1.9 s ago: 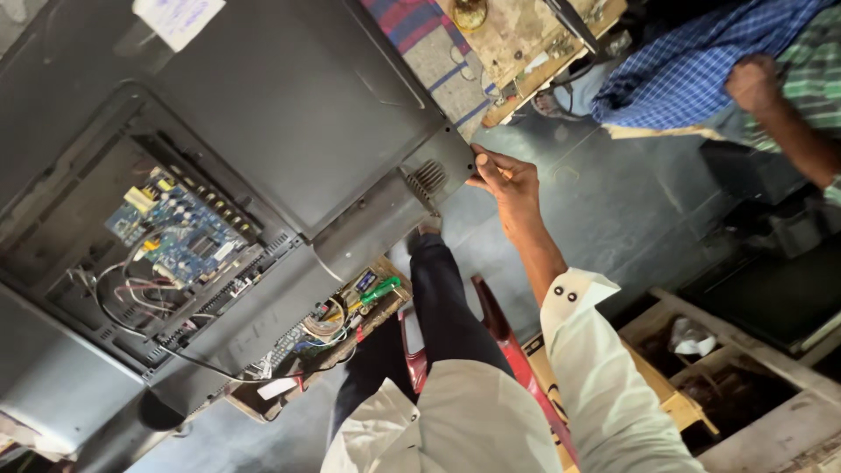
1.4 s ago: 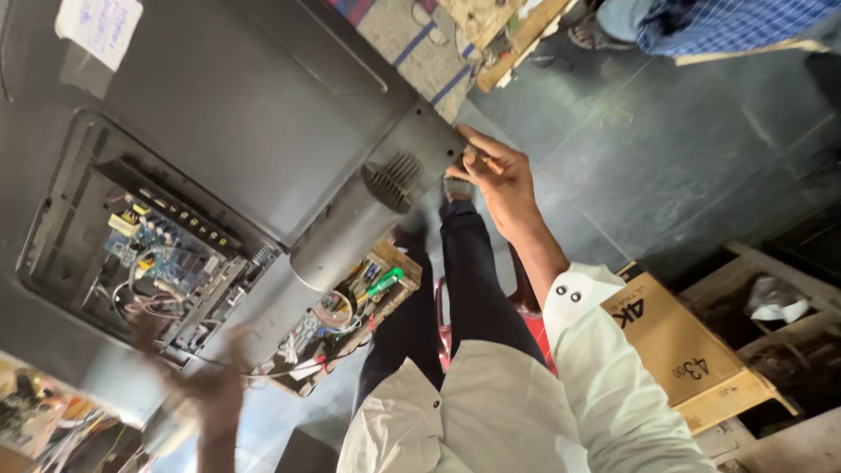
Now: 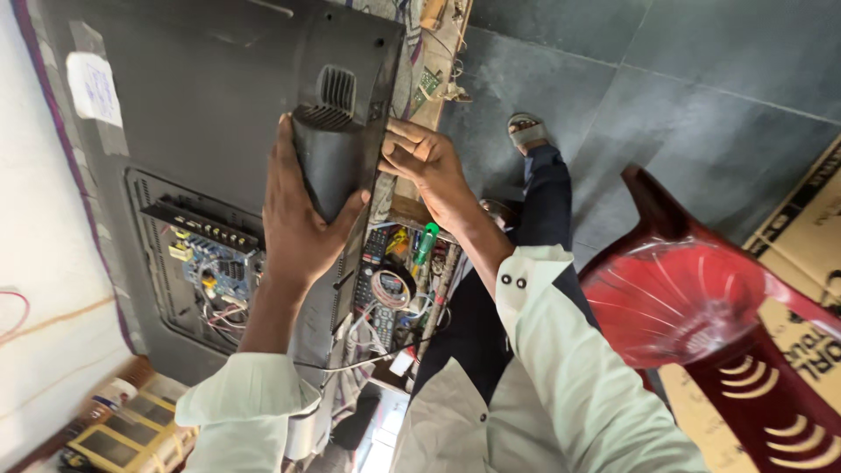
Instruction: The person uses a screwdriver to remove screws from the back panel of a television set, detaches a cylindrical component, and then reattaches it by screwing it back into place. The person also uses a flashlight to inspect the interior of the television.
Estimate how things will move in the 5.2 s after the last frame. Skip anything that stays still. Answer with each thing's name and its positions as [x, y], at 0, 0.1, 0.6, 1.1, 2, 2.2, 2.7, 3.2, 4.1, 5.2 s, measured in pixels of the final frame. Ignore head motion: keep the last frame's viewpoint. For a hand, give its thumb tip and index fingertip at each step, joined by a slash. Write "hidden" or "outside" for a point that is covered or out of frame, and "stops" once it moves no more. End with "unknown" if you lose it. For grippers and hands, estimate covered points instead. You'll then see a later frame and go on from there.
black flat-screen television: [210, 236] [211, 226] [217, 219] [211, 226] [232, 195] [231, 192] [213, 166] [208, 159] [200, 170] [120, 208]
left hand: [367, 192]/[281, 117] [365, 194]/[279, 118] [369, 195]/[285, 121] [379, 182]/[288, 95] [412, 7]/[408, 20] [411, 5]/[406, 19] [414, 17]/outside [407, 32]/outside [389, 65]/outside [371, 126]/[289, 79]
right hand: [388, 151]/[385, 121] [382, 147]/[378, 118] [364, 41]/[379, 82] [380, 30]/[372, 68] [376, 44]/[380, 54] [364, 63]/[372, 76] [392, 85]/[387, 68] [403, 45]/[386, 57] [374, 16]/[380, 45] [405, 64]/[398, 82]

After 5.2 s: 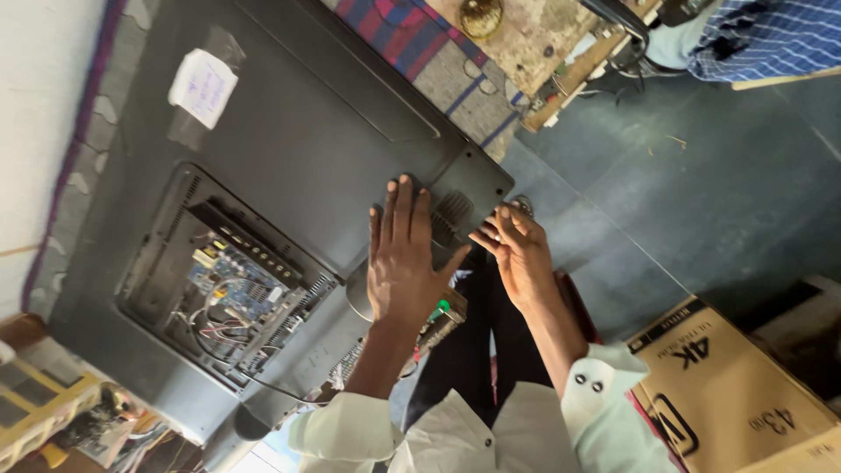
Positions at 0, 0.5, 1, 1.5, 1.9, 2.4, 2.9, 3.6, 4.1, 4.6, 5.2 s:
black flat-screen television: [223, 243] [226, 245] [218, 254] [196, 269] [179, 291] [216, 298] stops
screwdriver with green handle and yellow shaft: [442, 307] [442, 307] [442, 307] [442, 307] [442, 307] [428, 325] [452, 333] [450, 376] [469, 353] [563, 270] [702, 202]
left hand: [469, 251]/[421, 190] [470, 248]/[424, 190] [470, 248]/[419, 188] [383, 347]/[318, 303] [388, 436]/[368, 407] [362, 422]/[358, 411] [300, 391]/[310, 372] [297, 383]/[319, 370] [354, 400]/[368, 383] [374, 287]/[393, 279] outside
right hand: [505, 210]/[488, 213] [493, 215]/[484, 214] [491, 219]/[488, 230] [476, 212]/[471, 221] [478, 225]/[464, 227] [436, 341]/[420, 325] [449, 371]/[449, 348] [438, 440]/[450, 399] [506, 401]/[497, 357] [529, 307]/[523, 274] [677, 206]/[672, 182]

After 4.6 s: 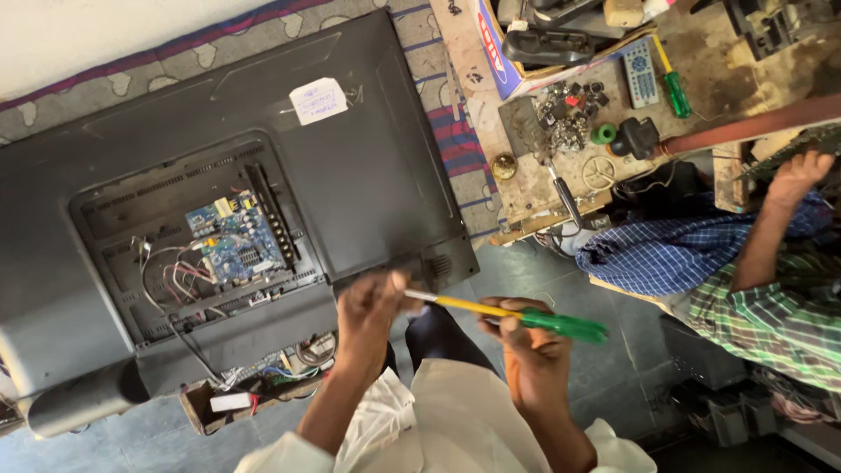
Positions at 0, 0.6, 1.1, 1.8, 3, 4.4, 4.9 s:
screwdriver with green handle and yellow shaft: [515, 315] [579, 318] [574, 306] [578, 290] [378, 336] [319, 335] [308, 328]
small black screw: hidden hidden hidden hidden [333, 364] [331, 354] [303, 390]
left hand: [397, 280]/[406, 282] [465, 83]/[475, 69] [462, 75]/[462, 71] [466, 73]/[461, 78] [323, 368]/[333, 360] [324, 363]/[333, 351] [342, 324]/[350, 315]
right hand: [507, 319]/[506, 303] [571, 310]/[572, 297] [567, 295]/[567, 285] [570, 276]/[570, 267] [342, 372]/[350, 352] [304, 381]/[306, 361] [298, 370]/[296, 356]

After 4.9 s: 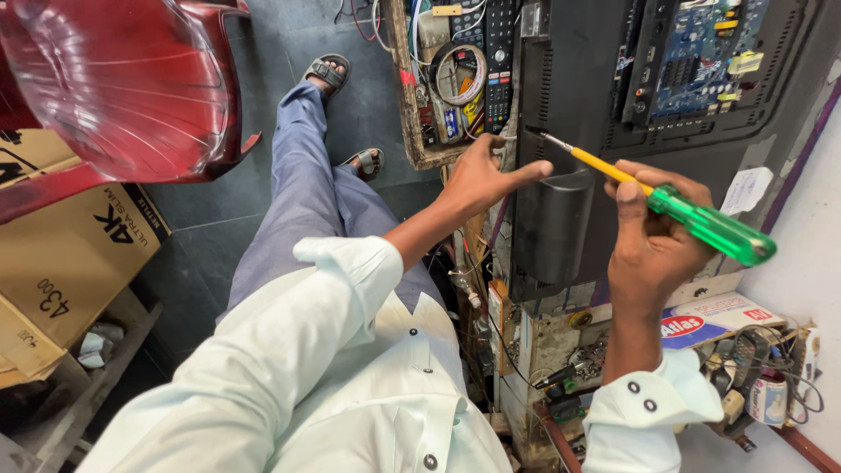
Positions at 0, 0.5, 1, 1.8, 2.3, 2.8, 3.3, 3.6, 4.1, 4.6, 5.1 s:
screwdriver with green handle and yellow shaft: [650, 193] [618, 166] [607, 163] [601, 164] [599, 156] [597, 177] [575, 161] [581, 163] [600, 172] [598, 162] [596, 172]
small black screw: [534, 130] [529, 127] [528, 127] [517, 133] [509, 137] [508, 139] [500, 138] [504, 139] stops
left hand: [544, 170]/[499, 142] [559, 157]/[524, 146] [559, 158]/[523, 147] [569, 157]/[585, 133] [557, 169]/[527, 141] [560, 170]/[530, 145] stops
right hand: [626, 179]/[643, 180] [593, 159]/[609, 156] [580, 147]/[596, 155] [638, 204]/[654, 178] [625, 168]/[638, 148] [620, 186]/[630, 168] [602, 165]/[616, 143] [606, 152]/[619, 157] [632, 159]/[645, 159] [641, 157]/[664, 138] [635, 163]/[649, 143]

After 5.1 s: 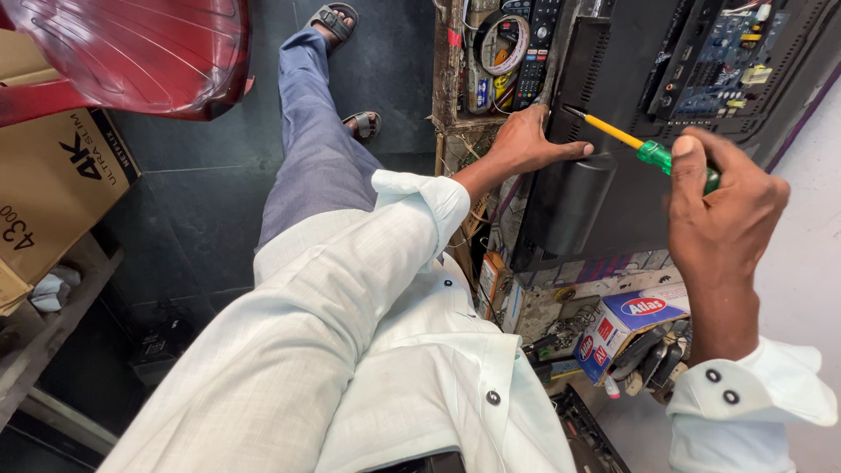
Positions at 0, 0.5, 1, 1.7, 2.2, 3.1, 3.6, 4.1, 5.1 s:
screwdriver with green handle and yellow shaft: [645, 150] [650, 138] [647, 137] [641, 137] [637, 134] [626, 133] [633, 143] [639, 141] outside
left hand: [586, 153]/[550, 123] [578, 149]/[548, 134] [554, 113]/[538, 125] [557, 115]/[544, 123] [556, 144]/[549, 116] [538, 141]/[541, 122] [538, 141]/[542, 122] [541, 135]/[544, 114] outside
right hand: [686, 144]/[697, 128] [695, 145]/[709, 115] [684, 153]/[708, 112] [660, 153]/[669, 139] [662, 175]/[656, 130] [650, 169]/[628, 141] [627, 158]/[620, 132] [621, 148]/[615, 125] outside

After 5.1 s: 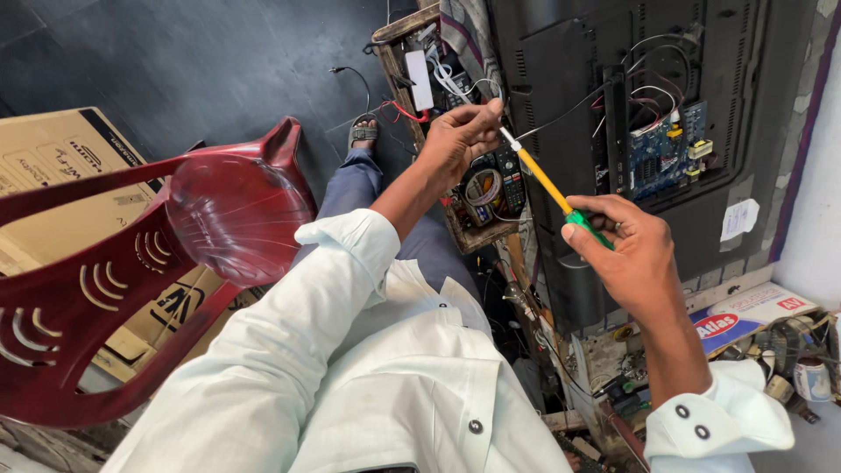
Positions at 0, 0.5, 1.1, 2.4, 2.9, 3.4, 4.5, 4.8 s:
screwdriver with green handle and yellow shaft: [568, 210] [578, 206] [606, 138] [573, 95] [576, 103] [579, 109] [568, 96] [568, 98]
left hand: [491, 107]/[493, 117] [502, 110]/[507, 123] [529, 97]/[537, 102] [548, 121]/[539, 88] [548, 117]/[564, 99] [564, 117]/[567, 106] [496, 77]/[501, 60] [511, 95]/[514, 90]
right hand: [568, 231]/[570, 204] [578, 221]/[580, 192] [621, 158]/[635, 135] [574, 108]/[591, 88] [612, 122]/[648, 131] [606, 107]/[631, 98] [586, 104]/[595, 80] [582, 107]/[594, 91]

